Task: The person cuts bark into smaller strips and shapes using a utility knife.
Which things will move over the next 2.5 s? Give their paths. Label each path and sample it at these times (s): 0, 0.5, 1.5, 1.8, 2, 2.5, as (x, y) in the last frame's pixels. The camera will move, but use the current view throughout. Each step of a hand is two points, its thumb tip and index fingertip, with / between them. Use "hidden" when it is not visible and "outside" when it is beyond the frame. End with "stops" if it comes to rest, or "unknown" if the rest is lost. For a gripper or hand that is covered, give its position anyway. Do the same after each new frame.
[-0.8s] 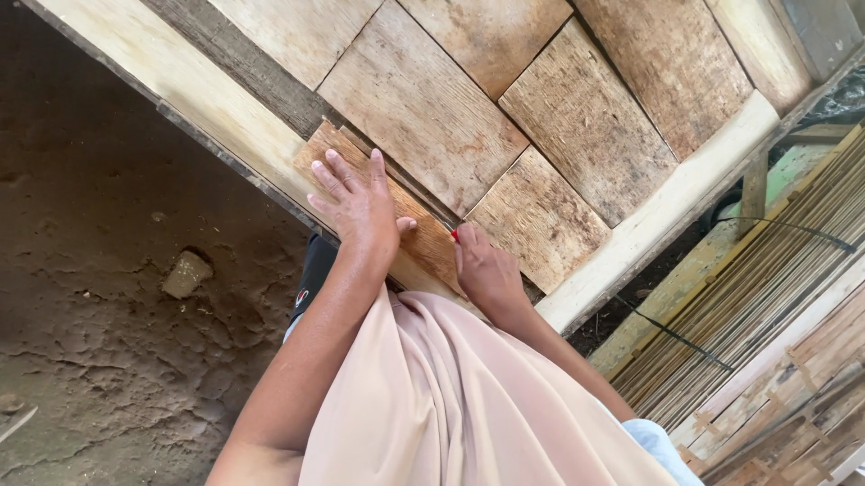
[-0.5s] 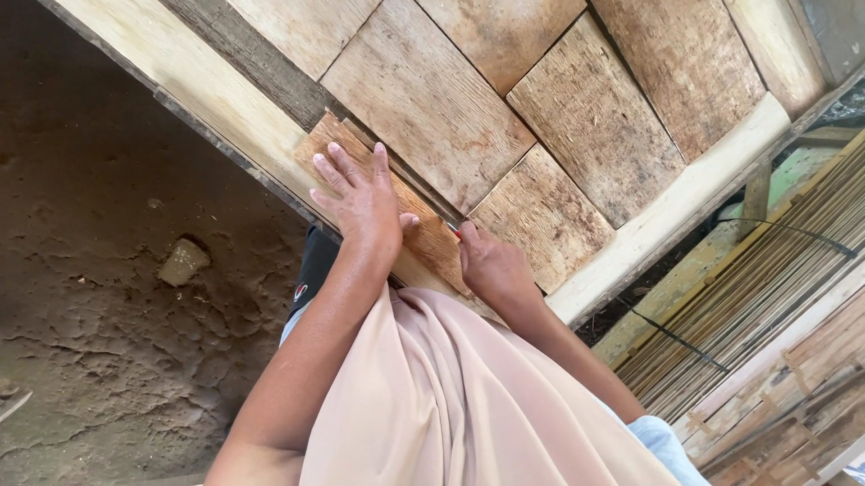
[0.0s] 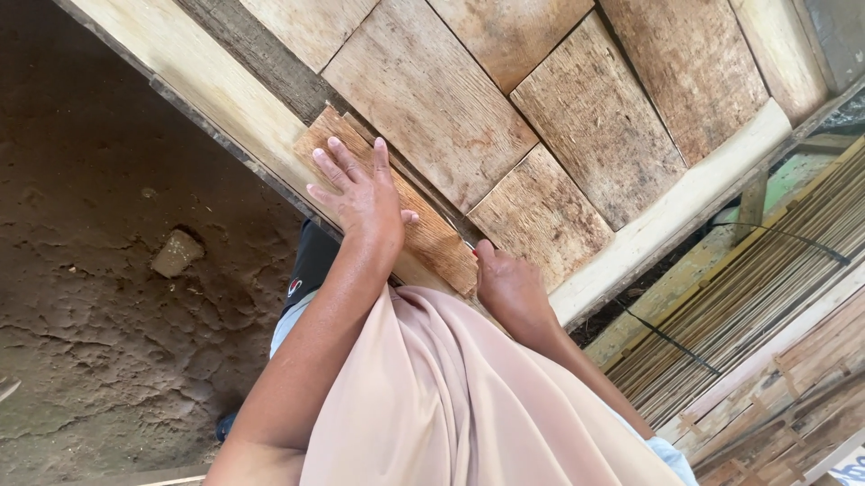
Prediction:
red utility knife: (474, 252) (465, 266) (472, 235) (453, 236) (446, 232) (601, 254)
curved orange-brown bark piece: (397, 203) (399, 207) (508, 121) stops
flat dark brown bark strip: hidden hidden (404, 216) (369, 226) (364, 225) (421, 226)
left hand: (411, 219)/(377, 145) (412, 217)/(377, 141) (350, 163)/(341, 148) (288, 150)/(285, 132) (278, 148)/(275, 131) (346, 147)/(342, 132)
right hand: (481, 265)/(483, 267) (444, 278)/(473, 241) (464, 237)/(468, 224) (457, 228)/(457, 227) (454, 236)/(452, 223) (593, 240)/(603, 242)

